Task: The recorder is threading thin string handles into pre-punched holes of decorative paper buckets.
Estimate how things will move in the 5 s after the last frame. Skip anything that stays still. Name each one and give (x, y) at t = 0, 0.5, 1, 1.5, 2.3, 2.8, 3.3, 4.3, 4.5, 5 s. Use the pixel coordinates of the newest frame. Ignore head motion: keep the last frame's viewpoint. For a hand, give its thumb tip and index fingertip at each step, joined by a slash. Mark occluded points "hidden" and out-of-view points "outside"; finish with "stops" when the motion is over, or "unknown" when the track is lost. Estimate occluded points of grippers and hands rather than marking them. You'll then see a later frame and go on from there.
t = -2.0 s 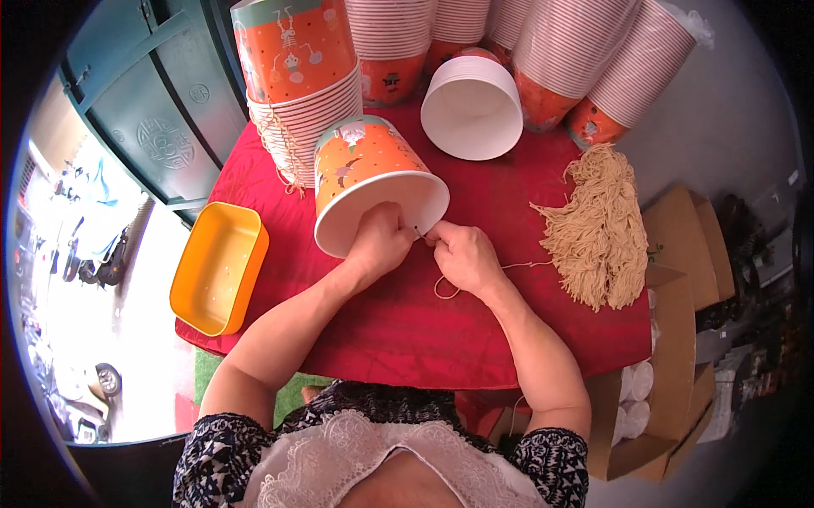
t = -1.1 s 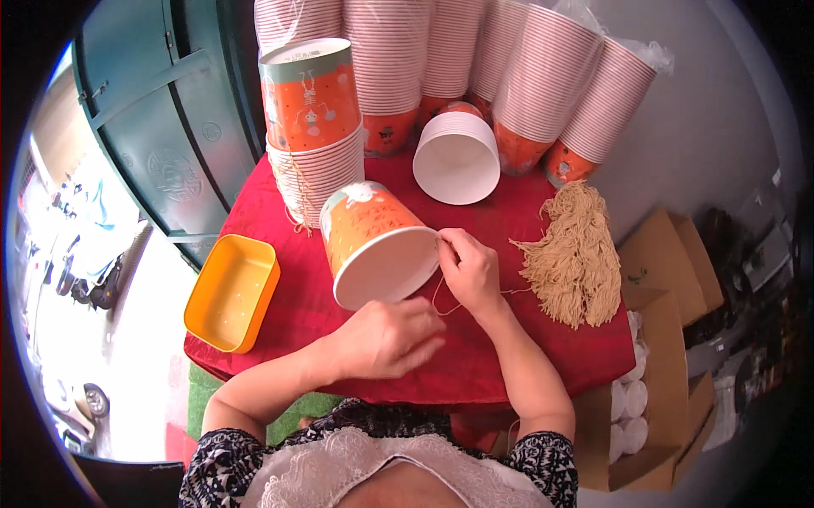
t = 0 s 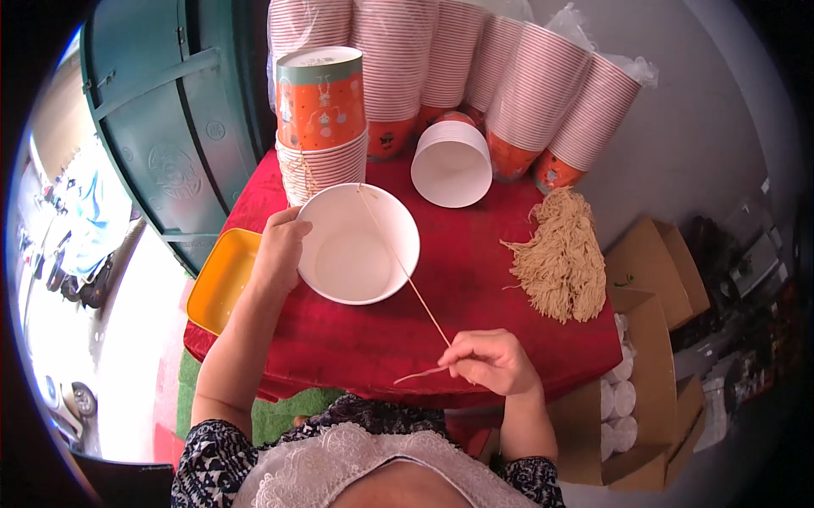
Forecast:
orange patterned paper bucket: (357, 244) (357, 242) (357, 242) (357, 242) (363, 249) (368, 250) (366, 249) (362, 247) (359, 247) (369, 261)
thin beige string: (417, 295) (429, 272) (423, 269) (411, 275) (423, 260) (420, 256) (420, 254) (419, 257) (419, 260) (409, 295)
left hand: (309, 224)/(321, 212) (303, 234)/(296, 213) (412, 342)/(405, 326) (387, 349)/(384, 339) (352, 292)/(351, 283) (346, 276)/(345, 269) (351, 275)/(349, 271) (382, 289)/(377, 290) (382, 293)/(376, 293) (394, 318)/(382, 316)
right hand: (456, 363)/(446, 360) (515, 312)/(477, 313) (494, 305)/(466, 302) (406, 344)/(403, 330) (432, 306)/(438, 304) (399, 309)/(407, 313) (396, 307)/(404, 310) (389, 301)/(396, 300) (406, 314)/(415, 300) (432, 308)/(435, 304)

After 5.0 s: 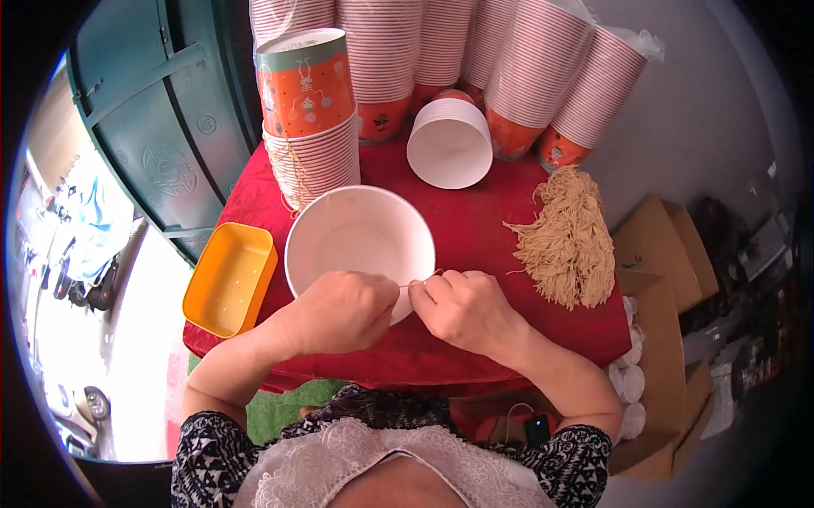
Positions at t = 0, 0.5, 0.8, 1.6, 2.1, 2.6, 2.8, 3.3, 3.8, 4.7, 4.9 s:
orange patterned paper bucket: (360, 251) (389, 208) (393, 206) (384, 210) stops
thin beige string: (404, 286) (387, 218) (393, 217) (369, 233) (373, 232) (387, 248) (373, 281) (376, 288) (376, 286) (383, 288) (386, 293)
left hand: (389, 311)/(377, 309) (392, 258)/(392, 253) (398, 265)/(398, 258) (405, 259)/(400, 260) (410, 255)/(410, 257) (412, 267)/(411, 261) (413, 260)/(412, 256) stops
right hand: (430, 298)/(432, 294) (432, 248)/(434, 248) (434, 252)/(435, 251) (435, 248)/(431, 241) (435, 258)/(427, 250) (401, 295)/(384, 280) (403, 297)/(397, 288) (424, 252)/(423, 243) (421, 253)/(422, 249) (429, 247)/(427, 240) (427, 245)/(422, 238)

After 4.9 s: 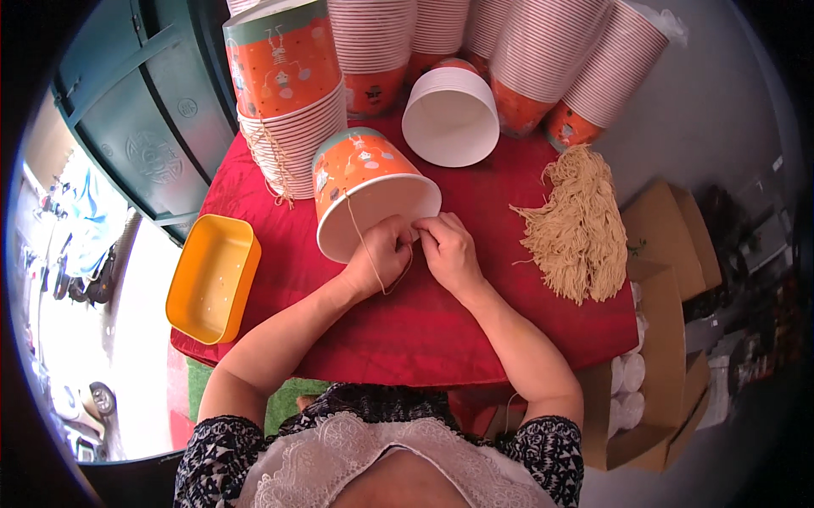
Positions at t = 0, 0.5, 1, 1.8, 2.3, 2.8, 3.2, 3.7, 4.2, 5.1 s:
thin beige string: (380, 284) (382, 286) (377, 287) (375, 281) (379, 276) (374, 276) (377, 271) (390, 274) (390, 276) (384, 265)
left hand: (406, 247)/(405, 243) (402, 245)/(405, 235) (397, 240)/(392, 230) (392, 239)/(392, 238) (392, 235)/(388, 229) (399, 241)/(395, 241) (402, 238)/(396, 240) (403, 255)/(405, 247) (405, 254)/(403, 247) (403, 244)/(402, 242)
right hand: (425, 231)/(419, 224) (422, 237)/(415, 226) (423, 235)/(412, 218) (415, 248)/(418, 244) (422, 257)/(419, 252) (419, 257)/(420, 256) (422, 256)/(421, 256) (419, 247)/(420, 245) (423, 237)/(422, 243) (424, 250)/(420, 244)

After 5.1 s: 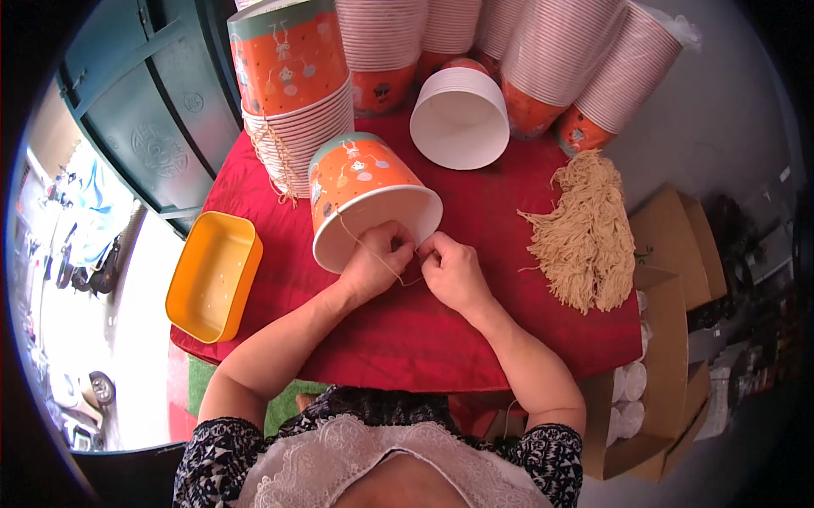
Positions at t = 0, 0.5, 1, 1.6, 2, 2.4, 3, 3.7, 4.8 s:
left hand: (408, 246)/(406, 244) (413, 242)/(410, 247) (412, 242)/(408, 248) (398, 245)/(399, 241) (399, 255)/(398, 252) (400, 257)/(399, 253) (399, 252)/(400, 252) (397, 261)/(398, 256) (394, 249)/(390, 248)

